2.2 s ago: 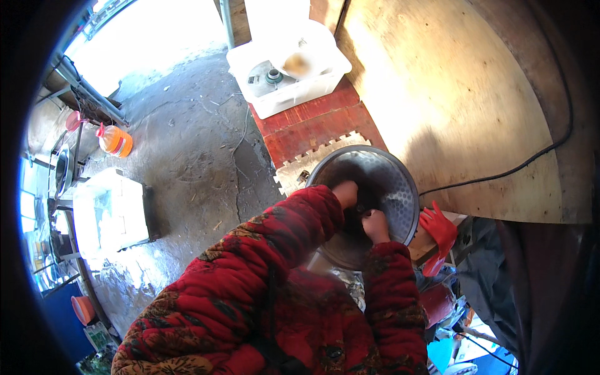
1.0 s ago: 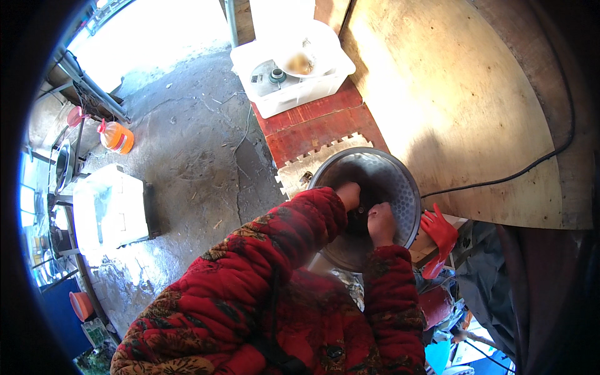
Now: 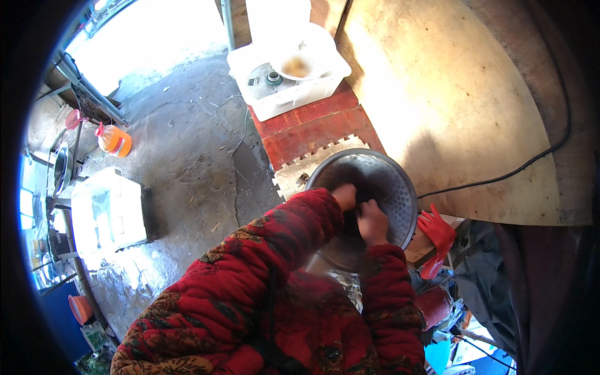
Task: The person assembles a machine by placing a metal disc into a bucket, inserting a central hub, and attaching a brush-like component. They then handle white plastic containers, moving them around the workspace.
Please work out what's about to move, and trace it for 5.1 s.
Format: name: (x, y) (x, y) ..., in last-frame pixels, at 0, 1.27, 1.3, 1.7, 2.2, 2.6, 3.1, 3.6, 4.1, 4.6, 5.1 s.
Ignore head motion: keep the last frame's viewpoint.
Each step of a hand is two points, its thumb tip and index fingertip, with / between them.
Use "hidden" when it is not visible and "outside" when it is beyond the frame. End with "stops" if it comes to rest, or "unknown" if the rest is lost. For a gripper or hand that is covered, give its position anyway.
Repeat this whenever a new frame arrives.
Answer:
small black tool: hidden hidden hidden hidden hidden hidden (460, 241) (462, 252) (439, 237) (363, 208) (360, 208)
left hand: (352, 202)/(352, 199) (350, 201)/(351, 200) (350, 201)/(351, 200) (348, 202)/(344, 201) (345, 198)/(342, 196) (337, 198)/(334, 194) (339, 206)/(329, 196) (336, 205)/(330, 198) (347, 208)/(341, 201) (351, 201)/(351, 200) (344, 156)/(344, 137)
right hand: (360, 212)/(362, 209) (361, 212)/(361, 208) (361, 212)/(361, 208) (359, 211)/(358, 209) (354, 207)/(353, 206) (353, 202)/(356, 201) (449, 246)/(449, 249) (458, 252)/(457, 253) (440, 248)/(442, 231) (361, 213)/(366, 205) (358, 213)/(362, 207)

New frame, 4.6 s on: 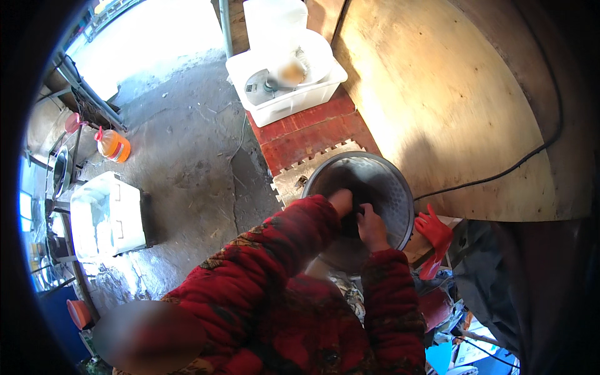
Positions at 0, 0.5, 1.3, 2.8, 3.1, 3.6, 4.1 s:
left hand: (348, 204)/(348, 203) (341, 159)/(341, 140) (337, 164)/(340, 143) (308, 215)/(306, 186) (345, 177)/(351, 152) (296, 241)/(300, 218) (328, 174)/(328, 152)

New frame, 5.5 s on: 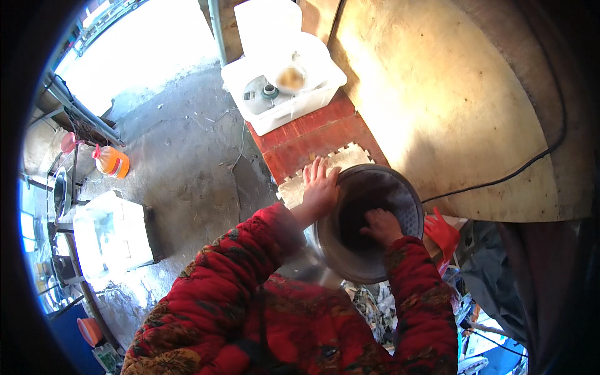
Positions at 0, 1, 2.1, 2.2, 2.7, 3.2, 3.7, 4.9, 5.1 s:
perforated metal basket: (368, 223) (371, 221) (369, 214) (370, 213) (372, 210) (374, 208) (377, 215) (378, 219) (371, 215)
left hand: (337, 188)/(338, 168) (335, 192)/(334, 173) (333, 195)/(337, 174) (332, 196)/(337, 174) (330, 195)/(338, 175) (330, 196)/(339, 175) (330, 193)/(337, 173) (322, 195)/(327, 177) (330, 207)/(333, 181)
right hand: (361, 228)/(370, 217) (360, 232)/(369, 220) (358, 226)/(374, 227) (359, 226)/(374, 228) (358, 224)/(373, 229) (358, 223)/(372, 230) (358, 222)/(370, 225) (465, 234)/(469, 234) (468, 208)/(465, 212)

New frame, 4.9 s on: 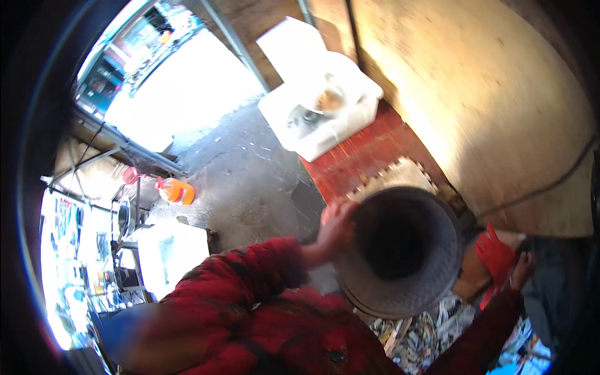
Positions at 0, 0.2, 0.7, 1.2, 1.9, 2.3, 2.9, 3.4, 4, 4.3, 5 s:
round metal lid with white spout: (306, 121) (306, 121) (306, 121) (306, 121) (306, 121) (312, 125) (319, 131) (319, 117) (278, 185) (254, 218) (207, 270)
round white plastic basin with cloth inside: (329, 84) (329, 84) (329, 84) (329, 84) (329, 84) (279, 100) (233, 98) (250, 87) (315, 114) (308, 118) (303, 115)
left hand: (351, 223)/(355, 204) (361, 235)/(362, 207) (271, 166)/(277, 167) (240, 154)/(243, 154) (268, 108)/(273, 113) (237, 115)/(241, 109) (205, 123)/(207, 118) (215, 107)/(220, 102) (278, 114)/(282, 114) (285, 120)/(284, 119) (191, 264)/(209, 272)
right hand: (524, 252)/(529, 251) (524, 223)/(522, 227) (330, 127)/(334, 121) (338, 110)/(332, 121) (321, 118)/(327, 124) (290, 124)/(291, 127) (318, 130)/(320, 141) (327, 122)/(329, 132) (271, 194)/(267, 203) (242, 224)/(237, 230) (194, 272)/(195, 278)

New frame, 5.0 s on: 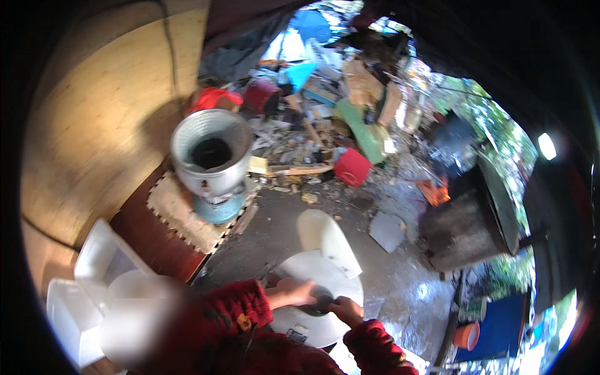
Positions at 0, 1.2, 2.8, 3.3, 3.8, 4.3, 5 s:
round metal lid with white spout: (314, 298) (203, 132) (210, 141) (211, 140) (210, 140) (214, 151) (215, 154)
left hand: (318, 303)/(311, 288) (200, 118)/(203, 126) (196, 125)/(211, 131) (196, 125)/(210, 133) (195, 132)/(205, 139) (184, 174)/(189, 176) (180, 170)/(188, 173)
right hand: (327, 306)/(336, 307) (214, 114)/(219, 113) (214, 125)/(213, 122) (213, 126)/(212, 123) (212, 118)/(210, 113) (237, 113)/(238, 119) (238, 113)/(238, 126)

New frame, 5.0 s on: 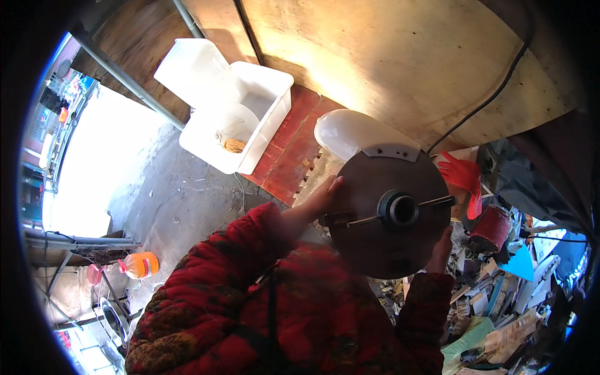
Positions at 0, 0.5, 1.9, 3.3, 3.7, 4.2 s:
round metal lid with white spout: (389, 212) (389, 208) (376, 203) (381, 205) (380, 208) (376, 213)
left hand: (342, 176)/(349, 184) (320, 222)/(326, 215) (408, 217)/(418, 196) (404, 217)/(409, 194) (311, 174)/(304, 162) (301, 204)/(298, 206)
right hand: (451, 227)/(437, 227) (450, 224)/(444, 226) (426, 188)/(424, 184) (461, 188)/(464, 184) (431, 177)/(429, 182) (437, 176)/(432, 182)

